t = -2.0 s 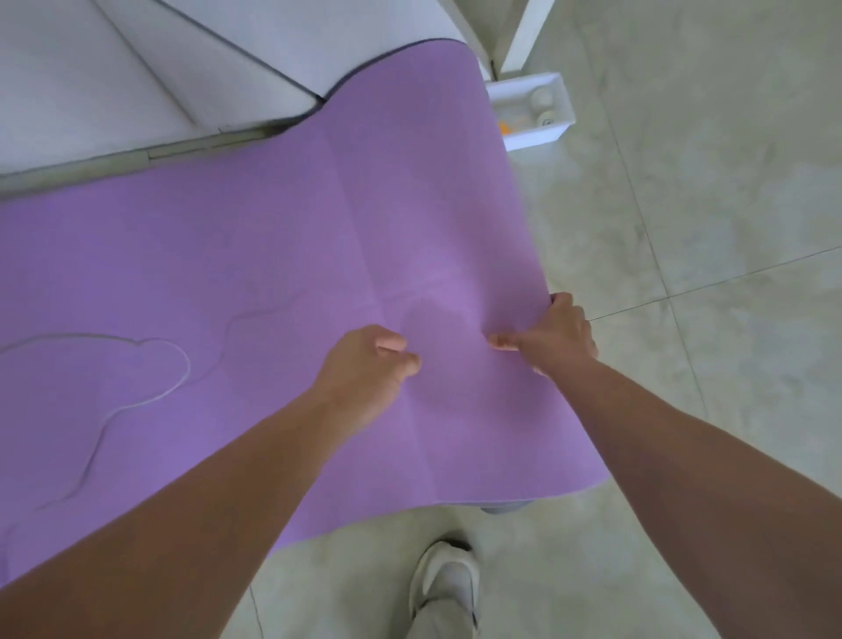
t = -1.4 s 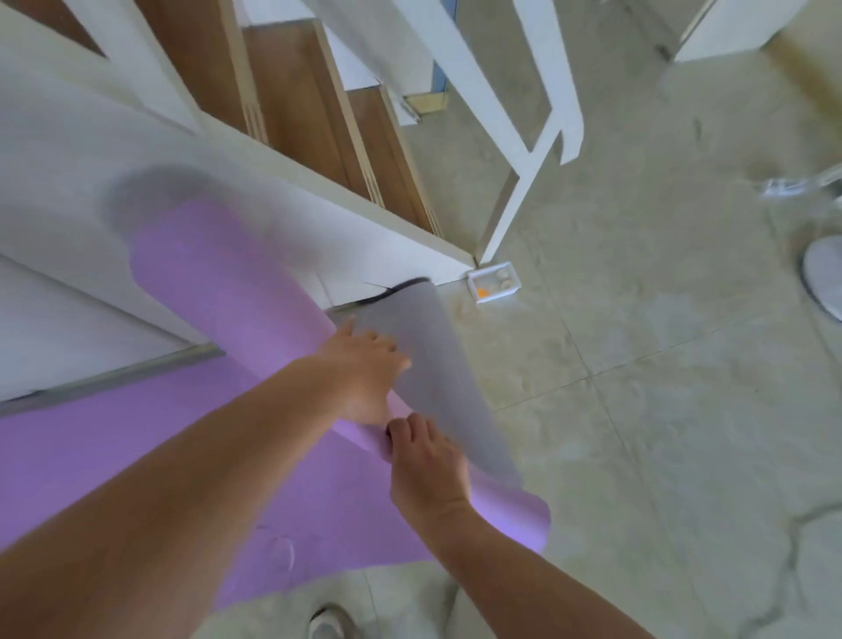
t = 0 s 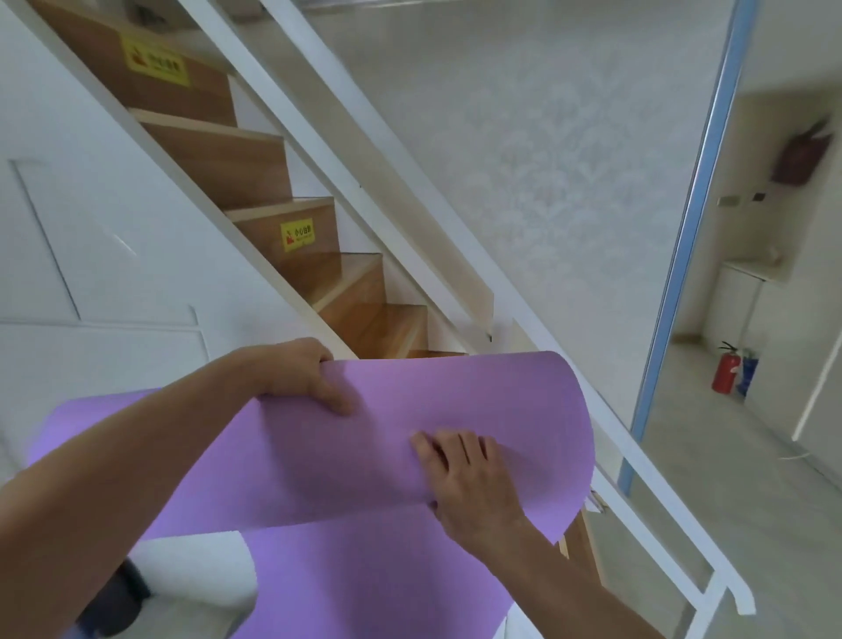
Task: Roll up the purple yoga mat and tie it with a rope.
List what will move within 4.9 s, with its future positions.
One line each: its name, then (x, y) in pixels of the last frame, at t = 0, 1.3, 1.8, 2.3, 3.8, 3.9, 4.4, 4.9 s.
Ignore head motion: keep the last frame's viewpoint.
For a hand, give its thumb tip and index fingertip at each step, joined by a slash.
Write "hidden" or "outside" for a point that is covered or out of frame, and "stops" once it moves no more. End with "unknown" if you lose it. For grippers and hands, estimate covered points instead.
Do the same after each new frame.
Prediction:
purple yoga mat: (362, 474) (343, 358) (365, 235) (362, 484) (274, 273) (274, 241) (333, 453) outside
left hand: (354, 411)/(332, 392) (306, 255)/(277, 180) (281, 102)/(262, 9) (284, 369)/(272, 327) (150, 103)/(116, 55) (136, 50)/outside (248, 385)/(236, 357) (317, 581)/(332, 520)
right hand: (441, 488)/(425, 437) (399, 281)/(405, 157) (476, 131)/(485, 43) (428, 421)/(429, 355) (378, 107)/(364, 78) (396, 74)/(376, 37) (391, 335)/(392, 306) (417, 565)/(420, 533)

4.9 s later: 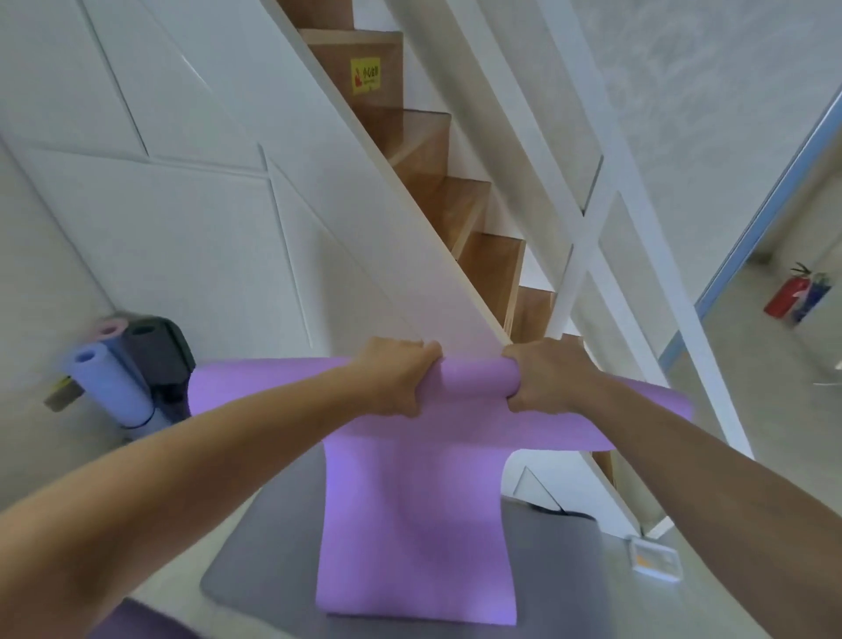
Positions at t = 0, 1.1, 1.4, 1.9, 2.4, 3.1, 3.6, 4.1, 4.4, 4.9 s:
purple yoga mat: (428, 455) (422, 512) (420, 502) (437, 500) (451, 494) (434, 483) (426, 465) (432, 458) (434, 457) (438, 464)
left hand: (419, 404)/(430, 359) (396, 461)/(400, 437) (401, 451)/(407, 419) (409, 463)/(421, 441) (422, 460)/(434, 431) (423, 435)/(436, 408) (416, 422)/(423, 393) (402, 421)/(410, 391) (409, 412)/(423, 352) (401, 425)/(422, 356)
right hand: (509, 403)/(514, 379) (462, 453)/(461, 435) (472, 457)/(473, 444) (486, 443)/(475, 415) (492, 444)/(479, 408) (481, 428)/(476, 385) (469, 421)/(465, 360) (459, 423)/(445, 344) (461, 408)/(461, 373) (465, 415)/(465, 382)

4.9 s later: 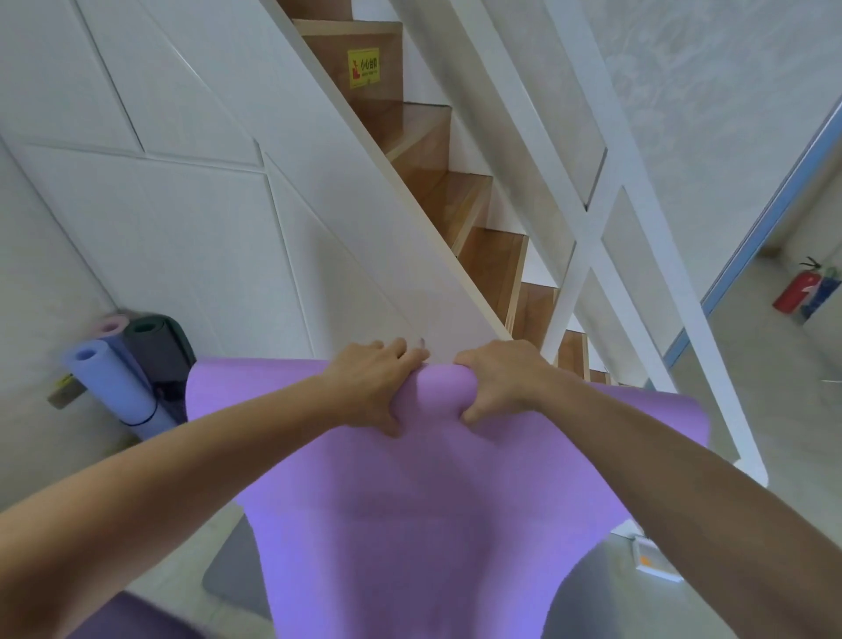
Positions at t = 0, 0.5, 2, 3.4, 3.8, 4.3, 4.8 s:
purple yoga mat: (434, 468) (428, 465) (417, 462) (432, 469) (409, 463) (424, 471) (418, 462)
left hand: (396, 427)/(418, 357) (398, 435)/(421, 354) (395, 428)/(407, 384) (392, 446)/(416, 358) (367, 431)/(389, 381) (378, 464)/(390, 381) (389, 429)/(406, 360)
right hand: (461, 417)/(462, 383) (461, 418)/(462, 376) (450, 426)/(431, 347) (468, 423)/(462, 374) (477, 430)/(468, 344) (478, 446)/(468, 397) (458, 423)/(446, 351)

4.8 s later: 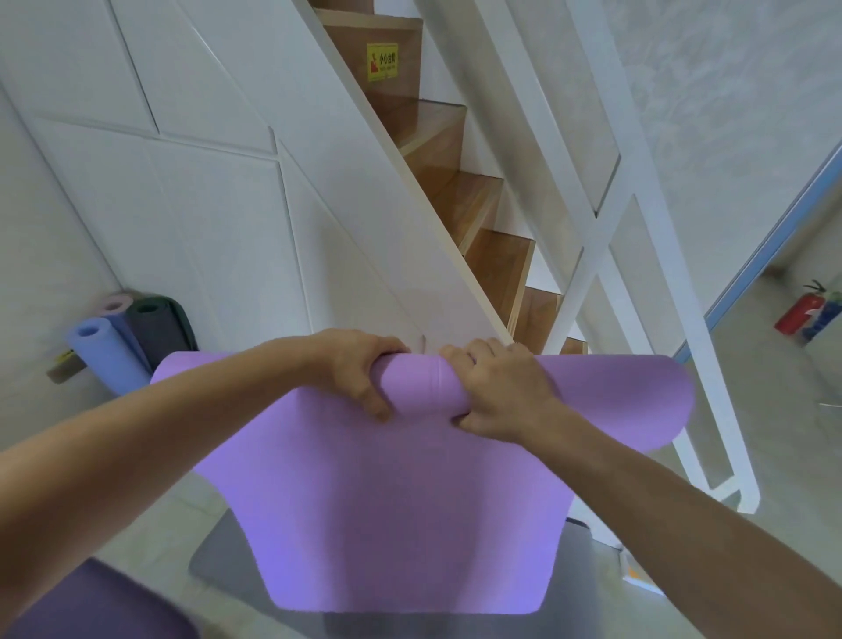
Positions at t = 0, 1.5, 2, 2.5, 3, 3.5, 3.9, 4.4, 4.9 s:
purple yoga mat: (414, 455) (398, 445) (405, 436) (408, 438) (407, 452) (389, 431) (381, 449) (397, 516) (395, 504)
left hand: (388, 420)/(408, 353) (376, 414)/(401, 332) (383, 407)/(393, 346) (368, 431)/(420, 328) (377, 423)/(406, 357) (344, 326)/(309, 271) (361, 372)/(342, 337) (441, 495)/(453, 458) (446, 510)/(452, 474)
right hand: (456, 418)/(449, 347) (451, 406)/(435, 341) (442, 445)/(425, 334) (441, 424)/(434, 365) (431, 440)/(428, 354) (441, 455)/(459, 390) (410, 488)/(434, 437) (417, 544)/(432, 514) (458, 469)/(448, 464)

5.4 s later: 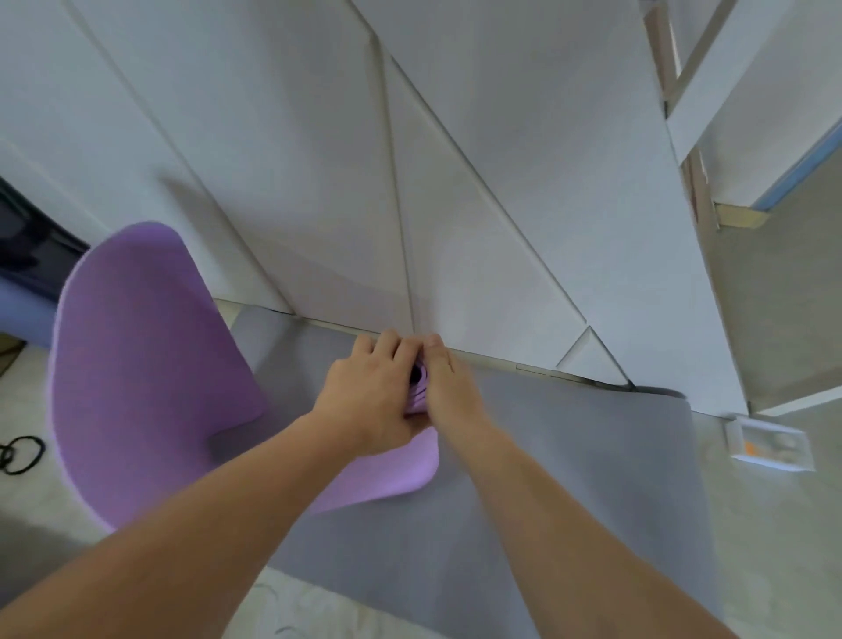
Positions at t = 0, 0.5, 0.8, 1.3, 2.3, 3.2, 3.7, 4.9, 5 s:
purple yoga mat: (197, 395) (281, 322) hidden hidden hidden hidden hidden hidden hidden
left hand: (436, 409)/(423, 340) (138, 133)/outside unknown
right hand: (429, 336)/(399, 357) (397, 472)/(469, 310) unknown

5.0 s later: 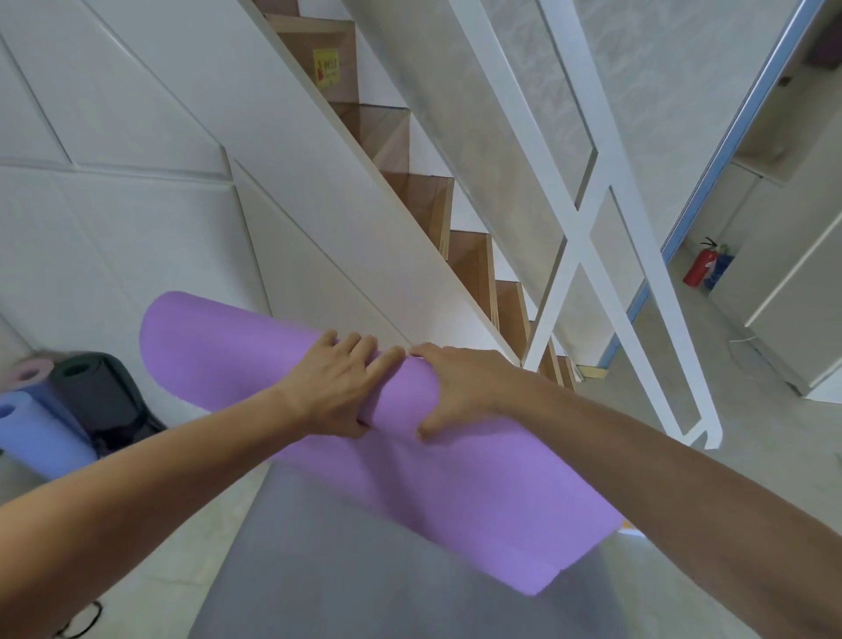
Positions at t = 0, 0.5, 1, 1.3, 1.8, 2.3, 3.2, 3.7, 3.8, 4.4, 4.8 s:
purple yoga mat: (401, 428) (397, 427) (395, 431) (397, 443) (387, 417) (385, 429) (395, 430) (396, 444) (394, 448) (398, 492) (401, 502)
left hand: (358, 428)/(388, 351) (359, 441)/(404, 329) (376, 440)/(393, 361) (349, 471)/(406, 355) (364, 439)/(394, 361) (361, 455)/(401, 373) (355, 473)/(401, 373) (368, 462)/(403, 390) (365, 465)/(405, 393) (377, 529)/(382, 453) (395, 512)/(390, 473)
right hand: (416, 438)/(410, 349) (426, 426)/(423, 354) (433, 453)/(415, 349) (431, 438)/(430, 381) (421, 444)/(412, 355) (401, 441)/(412, 385) (413, 440)/(426, 404) (431, 492)/(416, 383) (426, 491)/(421, 394) (386, 482)/(378, 487) (397, 473)/(395, 483)

